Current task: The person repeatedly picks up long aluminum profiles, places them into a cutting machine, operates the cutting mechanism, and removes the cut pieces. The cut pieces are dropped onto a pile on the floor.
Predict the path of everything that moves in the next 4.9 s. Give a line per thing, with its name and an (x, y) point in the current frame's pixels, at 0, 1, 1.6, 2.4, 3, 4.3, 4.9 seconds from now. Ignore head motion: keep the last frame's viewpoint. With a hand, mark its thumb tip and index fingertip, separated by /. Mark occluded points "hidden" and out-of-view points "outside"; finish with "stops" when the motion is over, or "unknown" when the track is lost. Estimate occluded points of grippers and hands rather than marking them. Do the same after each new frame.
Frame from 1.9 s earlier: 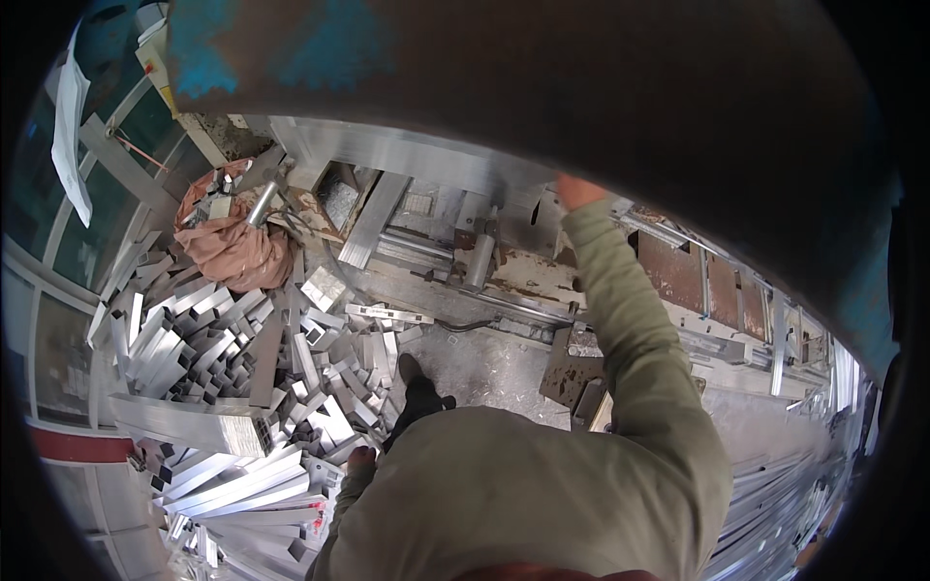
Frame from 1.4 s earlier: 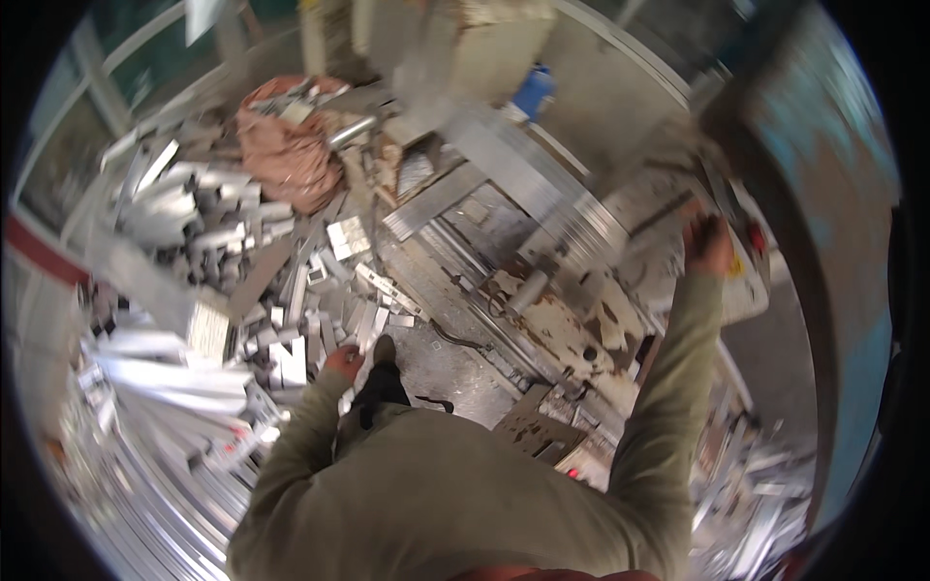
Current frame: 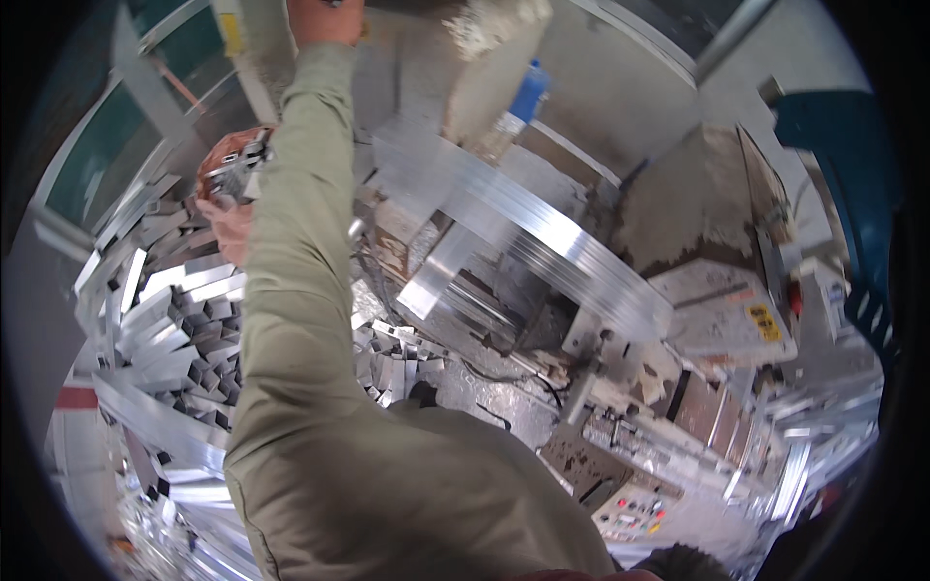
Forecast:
red tape measure: (795, 298) (795, 298) (800, 306) (547, 442) (627, 357) (647, 325) (683, 377)
left hand: outside (429, 353)/(433, 324) (424, 404)/(423, 381) (535, 436)/(540, 424) (468, 243)/(480, 215) (458, 233)/(481, 206) (450, 227)/(486, 202)
right hand: (533, 167)/(538, 164) (751, 399)/(763, 386) (801, 291)/(805, 299) (536, 438)/(547, 408) (612, 321)/(612, 336) (626, 293)/(631, 302) (682, 344)/(682, 357)

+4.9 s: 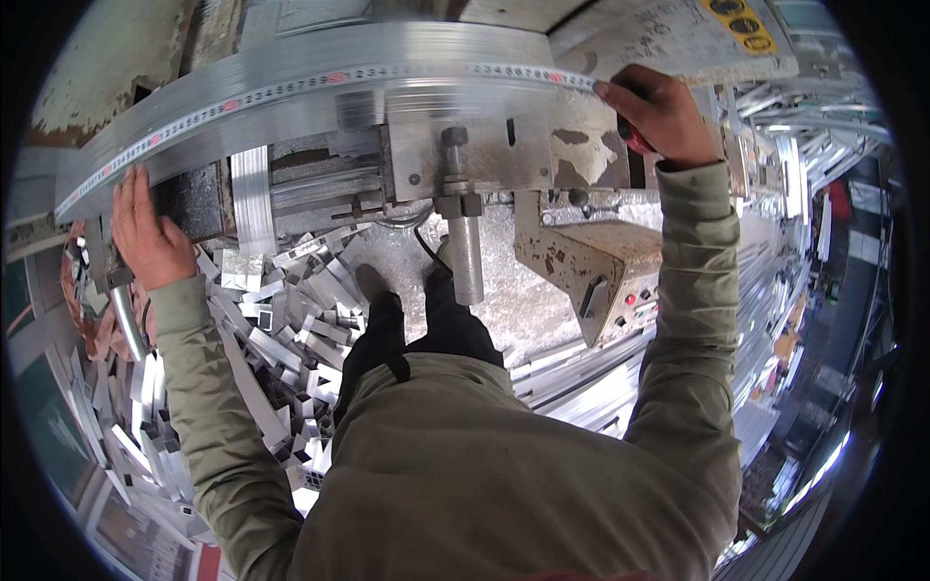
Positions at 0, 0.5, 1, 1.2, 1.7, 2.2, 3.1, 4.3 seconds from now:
red tape measure: (635, 137) (619, 136) (612, 133) (612, 134) (609, 130) (606, 122) (631, 130) (740, 152)
left hand: (152, 218)/(142, 162) (153, 213)/(144, 159) (152, 212)/(143, 159) (151, 210)/(144, 158) (150, 212)/(143, 159) (148, 209)/(143, 161) (172, 207)/(156, 157) (275, 342)/(252, 294)
right hand: (606, 89)/(617, 108) (597, 90)/(610, 106) (592, 87)/(604, 103) (592, 86)/(605, 102) (592, 90)/(607, 103) (590, 94)/(611, 101) (612, 88)/(611, 98) (780, 99)/(729, 82)

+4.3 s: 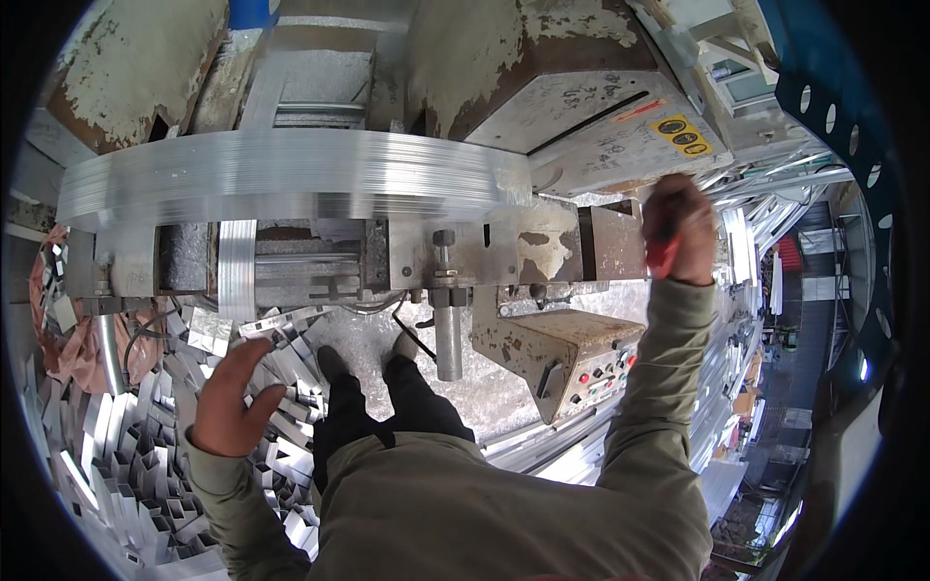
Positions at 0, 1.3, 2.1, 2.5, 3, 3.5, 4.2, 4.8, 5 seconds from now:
bundle of aluminum tubes: (298, 174) (298, 174) (298, 174) (267, 133) (328, 148) (398, 187) (319, 233) (311, 189) (312, 189)
red tape measure: (663, 250) (710, 93) stops
left hand: (278, 394)/(264, 348) (326, 430)/(317, 402) (255, 235)/(278, 228) (257, 197)/(291, 157) (330, 262)/(379, 210) (353, 307)/(370, 256) (302, 373)/(282, 320) (303, 293)/(287, 267) (299, 297)/(279, 277)
right hand: (692, 207)/(658, 197) (573, 396)/(571, 406) (526, 265)/(537, 229) (392, 191)/(366, 112) (519, 295)/(516, 182) (467, 361)/(477, 266) (339, 264)/(321, 263) (328, 259)/(327, 265) (328, 279)/(331, 279)

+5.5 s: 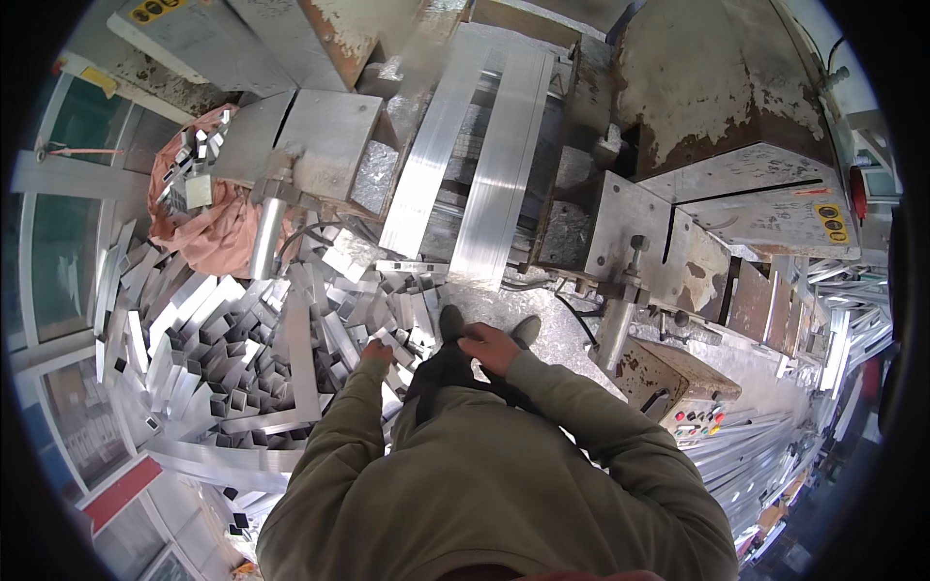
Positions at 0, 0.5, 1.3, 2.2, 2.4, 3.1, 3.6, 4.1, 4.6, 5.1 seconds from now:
bundle of aluminum tubes with taped end: (225, 465) (225, 465) (225, 465) (225, 465) (225, 465) (225, 465) (239, 454) (279, 501) (298, 486) (371, 565)
left hand: (388, 345)/(380, 340) (387, 331)/(379, 323) (388, 338)/(381, 330) (439, 339)/(437, 333) (470, 358)/(462, 351) (338, 447)/(346, 434) (305, 445)/(307, 427) (346, 473)/(351, 446) (289, 480)/(285, 446) (332, 456)/(329, 383)
right hand: (462, 342)/(465, 330) (544, 375)/(552, 361) (564, 389)/(568, 383) (574, 405)/(579, 391) (587, 422)/(590, 409) (587, 391)/(584, 378) (581, 372)/(576, 358) (395, 442)/(381, 413) (388, 461)/(369, 426) (637, 455)/(640, 400)

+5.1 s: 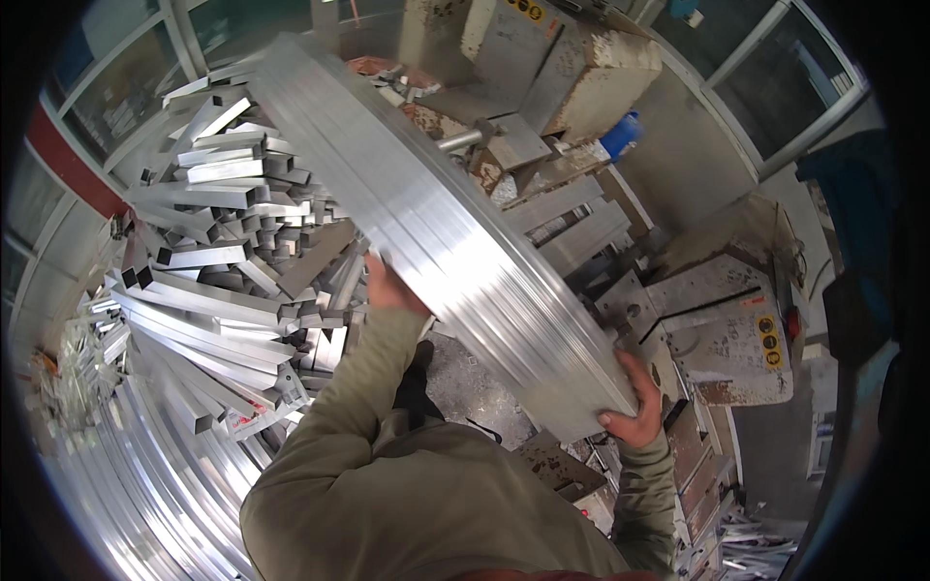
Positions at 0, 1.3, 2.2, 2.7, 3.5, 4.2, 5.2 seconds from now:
bundle of aluminum tubes with taped end: (443, 247) (615, 211) (599, 212) (599, 181) (588, 192) (592, 198) (618, 221)
short aluminum spacer tube: hidden hidden hidden outside (510, 35) (528, 104) (520, 100)
short aluminum spacer tube: hidden (780, 265) (780, 265) (780, 265) (780, 265) (780, 265) (780, 291)
left hand: (375, 257)/(415, 224) (582, 189)/(586, 204) (548, 183)/(564, 195) (583, 19)/outside (511, 9)/outside (541, 98)/(524, 63) (591, 214)/(621, 187)
right hand: (600, 416)/(618, 354) (664, 376)/(663, 382) (694, 354)/(679, 361) (650, 238)/(663, 234) (642, 239)/(653, 241) (643, 237)/(651, 242) (780, 323)/(788, 314)

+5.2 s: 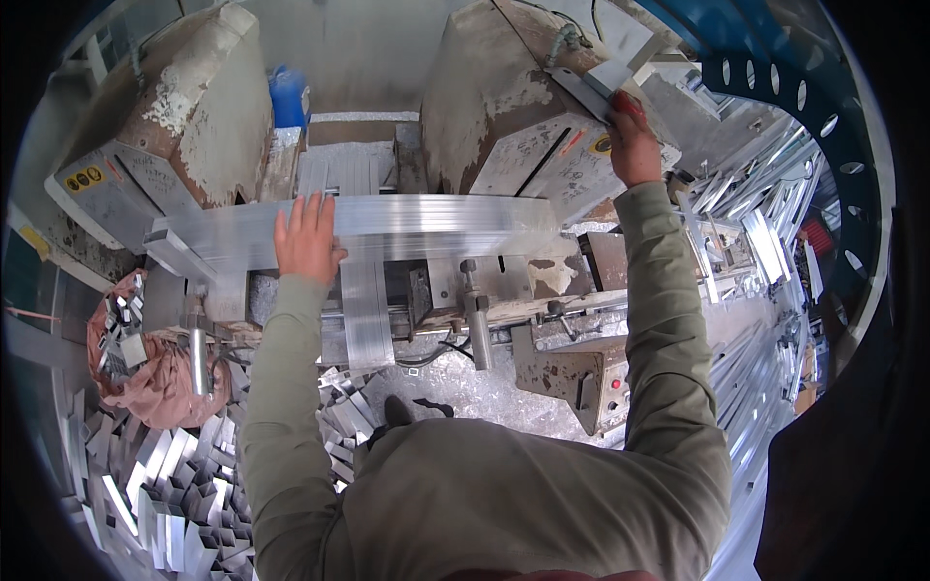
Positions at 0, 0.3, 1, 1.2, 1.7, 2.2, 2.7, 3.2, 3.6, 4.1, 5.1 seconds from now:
short aluminum spacer tube: (584, 94) (581, 111) (474, 243) (470, 223) (470, 223) (470, 223) (470, 223) (470, 223) (470, 223) hidden hidden
right hand: (614, 126)/(615, 109) (637, 138)/(638, 125) (499, 217)/(498, 202) (569, 247)/(573, 235) (609, 410)/(609, 416) (597, 393)/(596, 400) (603, 398)/(593, 402) (628, 386)/(637, 383) (631, 386)/(641, 378) (629, 386)/(639, 377) (620, 381)/(634, 373)

